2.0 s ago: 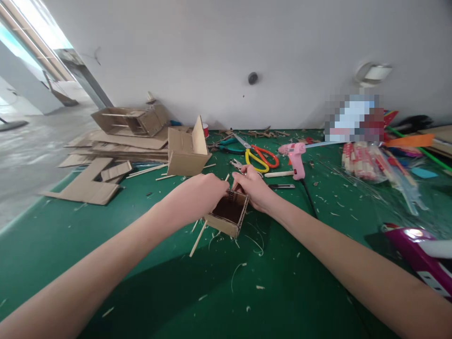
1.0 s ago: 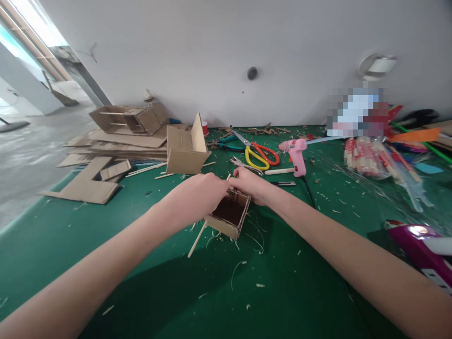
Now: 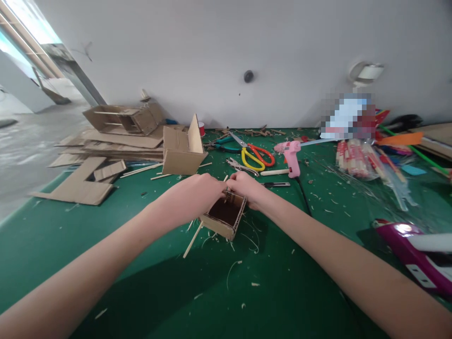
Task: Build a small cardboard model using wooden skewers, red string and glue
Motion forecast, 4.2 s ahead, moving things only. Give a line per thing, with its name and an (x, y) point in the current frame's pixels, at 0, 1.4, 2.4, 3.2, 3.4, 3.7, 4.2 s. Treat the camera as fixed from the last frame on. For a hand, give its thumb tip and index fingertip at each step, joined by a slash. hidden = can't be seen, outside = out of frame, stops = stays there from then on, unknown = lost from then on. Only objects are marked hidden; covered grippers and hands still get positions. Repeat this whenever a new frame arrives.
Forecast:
small cardboard box with skewers: (225, 215) (224, 214) (221, 202) (220, 207) stops
folded three-sided cardboard piece: (184, 149) (184, 149) hidden (199, 127) (191, 113) (189, 107) (198, 123)
left hand: (211, 194)/(211, 200) (221, 192)/(216, 196) unknown
right hand: (224, 187)/(227, 184) (231, 198)/(239, 199) (227, 178)/(234, 185) (251, 174)/(260, 181) (250, 177)/(260, 182) (249, 178)/(260, 184) (251, 181)/(262, 187)

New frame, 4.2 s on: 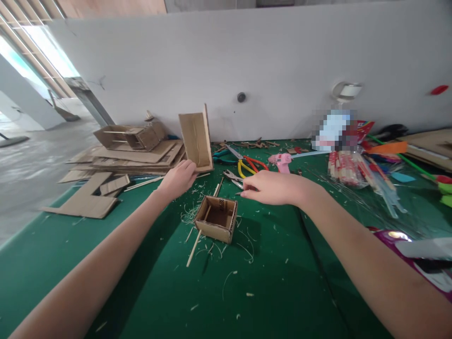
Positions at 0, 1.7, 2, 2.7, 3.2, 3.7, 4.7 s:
folded three-sided cardboard piece: (196, 140) (193, 139) (207, 132) (290, 67) (235, 131) (188, 137) (192, 136)
spool of red string: (198, 142) (198, 142) (198, 142) (198, 142) (191, 128) (141, 91) hidden
left hand: (195, 174)/(193, 176) (188, 144)/(178, 128) (185, 139)/(189, 135) (190, 144)/(189, 130) (194, 132)/(193, 127) (144, 89)/(145, 80) outside/(216, 33)
right hand: (243, 193)/(254, 198) (271, 157)/(286, 173) (224, 160)/(238, 147) (266, 124)/(259, 130) (240, 156)/(238, 145) (202, 156)/(203, 151) (207, 156)/(213, 163)

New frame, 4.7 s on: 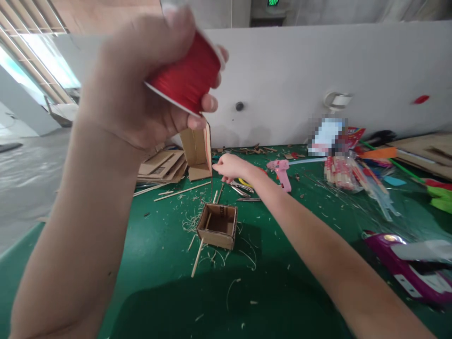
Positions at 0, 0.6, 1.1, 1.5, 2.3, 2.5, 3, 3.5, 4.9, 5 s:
spool of red string: (185, 71) (207, 145) (200, 174) (191, 166) (160, 164) (161, 168) (162, 166) (155, 153) (146, 122) (153, 127)
left hand: (173, 30)/(224, 62) (202, 135)/(214, 134) (202, 167)/(210, 159) (195, 163)/(201, 153) (156, 162)/(170, 151) (162, 161)/(174, 152) (161, 157)/(174, 153) (150, 149)/(173, 144) (152, 118)/(136, 111) unknown
right hand: (210, 164)/(214, 170) (243, 147)/(241, 158) (251, 151)/(249, 161) (254, 148)/(253, 159) (316, 135)/(316, 140) (323, 127)/(321, 131) (357, 107)/(354, 107) (317, 108)/(317, 101) (182, 26)/(187, 36) (189, 41)/(191, 47)

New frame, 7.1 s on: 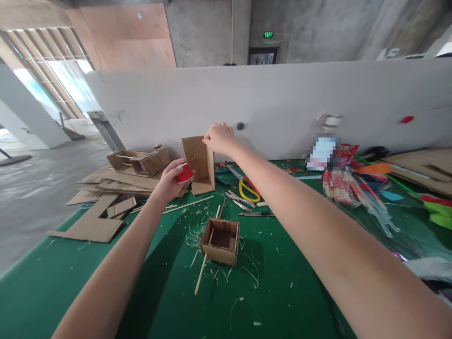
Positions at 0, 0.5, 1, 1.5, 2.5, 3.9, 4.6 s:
spool of red string: (184, 173) (180, 174) (182, 177) (171, 172) (167, 160) (219, 184) (216, 176)
left hand: (185, 169)/(185, 161) (172, 159)/(185, 163) (175, 163)/(183, 170) (185, 171)/(179, 167) (174, 165)/(173, 145) (230, 184)/(229, 178) (221, 182)/(225, 172)
right hand: (204, 139)/(204, 144) (218, 127)/(215, 131) (223, 117)/(220, 121) (226, 144)/(216, 136) (205, 151)/(203, 146) (248, 204)/(254, 216) (251, 193)/(248, 188)

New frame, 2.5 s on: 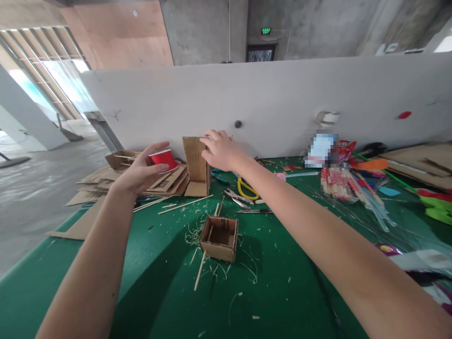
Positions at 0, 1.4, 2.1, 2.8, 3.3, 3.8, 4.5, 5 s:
spool of red string: (163, 159) (217, 182) (212, 174) (210, 170) (205, 167) (203, 155) (215, 163) (217, 165)
scissors with yellow and orange handles: (246, 186) (246, 186) (246, 184) (248, 164) (249, 202) (243, 219) (245, 215) (247, 216)
left hand: (171, 163)/(170, 144) (227, 182)/(226, 176) (217, 180)/(222, 170) (212, 170)/(213, 154) (206, 168)/(207, 151) (203, 161)/(206, 142) (213, 167)/(218, 146) (215, 170)/(220, 148)
right hand: (202, 149)/(200, 144) (246, 202)/(251, 213) (249, 191)/(246, 186) (238, 167)/(239, 174) (231, 193)/(228, 213) (234, 191)/(216, 239) (233, 189)/(218, 231) (231, 191)/(229, 229)

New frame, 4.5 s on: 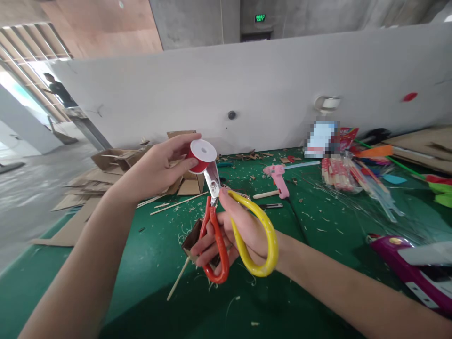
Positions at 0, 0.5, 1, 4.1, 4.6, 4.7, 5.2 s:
small cardboard box with skewers: (194, 239) (194, 239) (194, 239) (194, 239) (194, 239) (194, 239) (209, 248)
scissors with yellow and orange handles: (227, 218) (231, 219) (249, 190) (236, 181) stops
left hand: (199, 161)/(204, 136) (200, 164)/(207, 139) (201, 153)/(203, 137) (230, 209)/(254, 225) unknown
right hand: (223, 184)/(206, 234) (221, 187)/(219, 231) (228, 186)/(243, 208) unknown

